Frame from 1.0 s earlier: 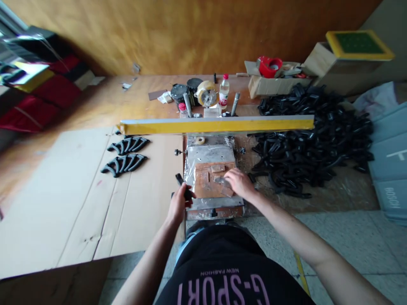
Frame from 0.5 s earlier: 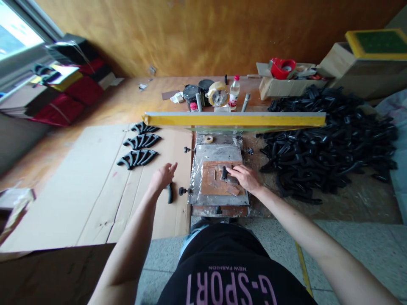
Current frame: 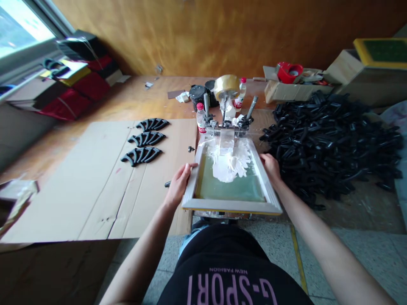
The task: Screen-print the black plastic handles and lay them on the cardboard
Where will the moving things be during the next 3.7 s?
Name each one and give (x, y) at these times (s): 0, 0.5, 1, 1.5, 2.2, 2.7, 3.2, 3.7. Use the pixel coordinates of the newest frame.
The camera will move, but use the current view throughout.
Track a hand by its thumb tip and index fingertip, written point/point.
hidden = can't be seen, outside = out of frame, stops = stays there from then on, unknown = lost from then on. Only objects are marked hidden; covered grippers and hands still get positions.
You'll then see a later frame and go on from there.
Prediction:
screen-printing frame with yellow edge: (229, 174) (225, 173) (225, 174) (246, 120) (240, 123) (240, 123) (229, 174) (225, 174)
small ink-covered squeegee: (226, 140) (228, 181) (226, 163) (228, 138) (230, 111) (230, 111) (230, 111) (226, 178)
black plastic handle: hidden hidden hidden (228, 174) (194, 182) (165, 190) stops
left hand: (191, 165)/(198, 165) (200, 180)/(197, 172) (200, 179)/(196, 170) (181, 127)/(192, 128) unknown
right hand: (256, 159)/(251, 154) (230, 180)/(227, 182) (224, 170)/(220, 163) (241, 166)/(244, 166) (265, 170)/(266, 173) (239, 176)/(234, 172) (256, 157)/(251, 152) (231, 177)/(227, 178)

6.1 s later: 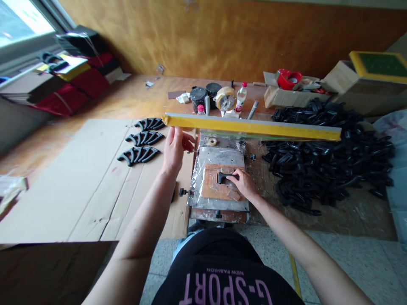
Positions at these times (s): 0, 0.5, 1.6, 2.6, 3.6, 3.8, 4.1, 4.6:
screen-printing frame with yellow edge: (245, 130) (227, 177) (224, 179) (218, 132) (240, 133) (228, 177) (224, 177) (223, 176)
small ink-covered squeegee: (231, 115) (231, 115) (226, 170) (233, 118) (233, 118) (233, 118) (228, 153) (228, 176)
black plastic handle: (226, 178) hidden hidden (185, 195) (147, 203) stops
left hand: (180, 127)/(188, 133) (193, 173)/(196, 169) (198, 181)/(195, 174) (185, 193)/(190, 196) (179, 129)/(194, 134) (188, 166)/(196, 167) (198, 182)/(194, 174) (197, 182)/(196, 177)
right hand: (228, 176)/(231, 177) (254, 162)/(256, 158) (224, 175)/(222, 171) (229, 189)/(226, 191) (228, 177)/(233, 176) (252, 165)/(249, 166) (231, 157)/(233, 148) (231, 180)/(228, 181)

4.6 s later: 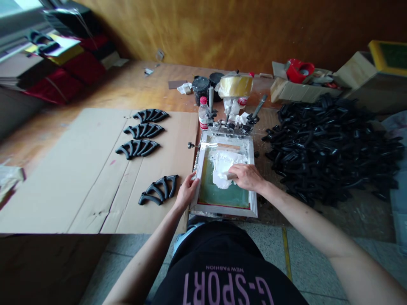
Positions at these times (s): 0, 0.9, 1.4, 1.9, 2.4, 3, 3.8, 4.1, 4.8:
screen-printing frame with yellow edge: (225, 173) (256, 144) (227, 126) stops
small ink-covered squeegee: (231, 175) (238, 115) stops
black plastic handle: (172, 185) (172, 185) (172, 185) (172, 185) (170, 183) (164, 180) (147, 174) (143, 170) (146, 170)
black plastic handle: (164, 186) (164, 186) (164, 186) (164, 186) (164, 186) (154, 183) (139, 174) (135, 168) (138, 169)
black plastic handle: (156, 191) (156, 191) (156, 191) (156, 191) (156, 191) (145, 185) (130, 171) (125, 166) (131, 167)
black plastic handle: (149, 198) (149, 198) (149, 198) (149, 198) (149, 198) (136, 187) (119, 171) (115, 166) (124, 167)
black plastic handle: hidden (228, 177) (200, 182) (113, 221) (128, 216) (119, 192) (106, 175) (104, 170) (109, 170)
left hand: (198, 179)/(197, 173) (183, 127)/(196, 130) (206, 189)/(214, 190) (142, 207)/(154, 214) (149, 207)/(153, 221) (138, 193)/(138, 199) (143, 184)/(138, 176) (140, 178)/(131, 170) (172, 188)/(157, 183)

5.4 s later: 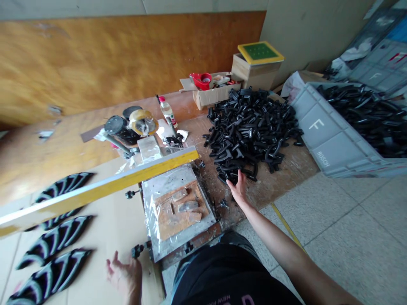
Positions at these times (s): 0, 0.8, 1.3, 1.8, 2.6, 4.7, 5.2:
screen-printing frame with yellow edge: (118, 185) (118, 185) (118, 185) (153, 220) (165, 212) (132, 169) (149, 220)
small ink-covered squeegee: (149, 149) (149, 149) (149, 149) (149, 149) (164, 214) (144, 177) (144, 177)
black plastic handle: (231, 177) (187, 193) (163, 214) hidden hidden (82, 289) (82, 289)
left hand: (132, 251)/(117, 251) (112, 257)/(104, 255) (72, 218)/(73, 212) (102, 235)/(122, 222) (145, 228)/(145, 220) (31, 215)/(77, 200) (83, 242)/(116, 225)
right hand: (230, 179)/(238, 170) (200, 187)/(194, 182) (170, 211)/(164, 205) (197, 175)/(197, 174) (177, 210)/(174, 212) (180, 208)/(173, 208) unknown

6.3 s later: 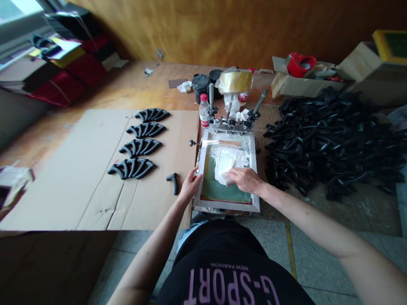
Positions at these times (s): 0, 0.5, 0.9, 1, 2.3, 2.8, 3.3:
screen-printing frame with yellow edge: (228, 169) (228, 170) (239, 159) (254, 127) (249, 117) (229, 170) (228, 170)
small ink-covered squeegee: (229, 177) (230, 169) (234, 127) (234, 127) (234, 127) (234, 127) (233, 179)
left hand: (201, 175)/(199, 168) (202, 174)/(199, 168) (185, 141)/(197, 142) (186, 120)/(196, 119) (180, 129)/(190, 130) (198, 172)/(198, 165) (201, 175)/(199, 169)
right hand: (235, 176)/(230, 178) (228, 174)/(223, 170) (265, 133)/(263, 133) (250, 155)/(253, 157) (231, 173)/(226, 172) (258, 148)/(256, 141) (236, 179)/(232, 181)

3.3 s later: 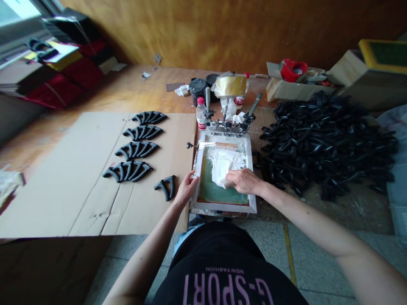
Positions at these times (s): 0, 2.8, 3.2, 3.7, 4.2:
screen-printing frame with yellow edge: (225, 171) (229, 171) (225, 171) (224, 172) (236, 154)
small ink-covered squeegee: (230, 180) (229, 138) (225, 161) (227, 184) (232, 127)
left hand: (198, 177)/(196, 172) (191, 167)/(195, 163) (200, 180)/(196, 172) (199, 179)/(196, 173) (179, 143)/(192, 143)
right hand: (232, 181)/(229, 183) (256, 157)/(253, 152) (227, 164)/(224, 164) (228, 182)/(224, 183) (258, 134)/(258, 132)

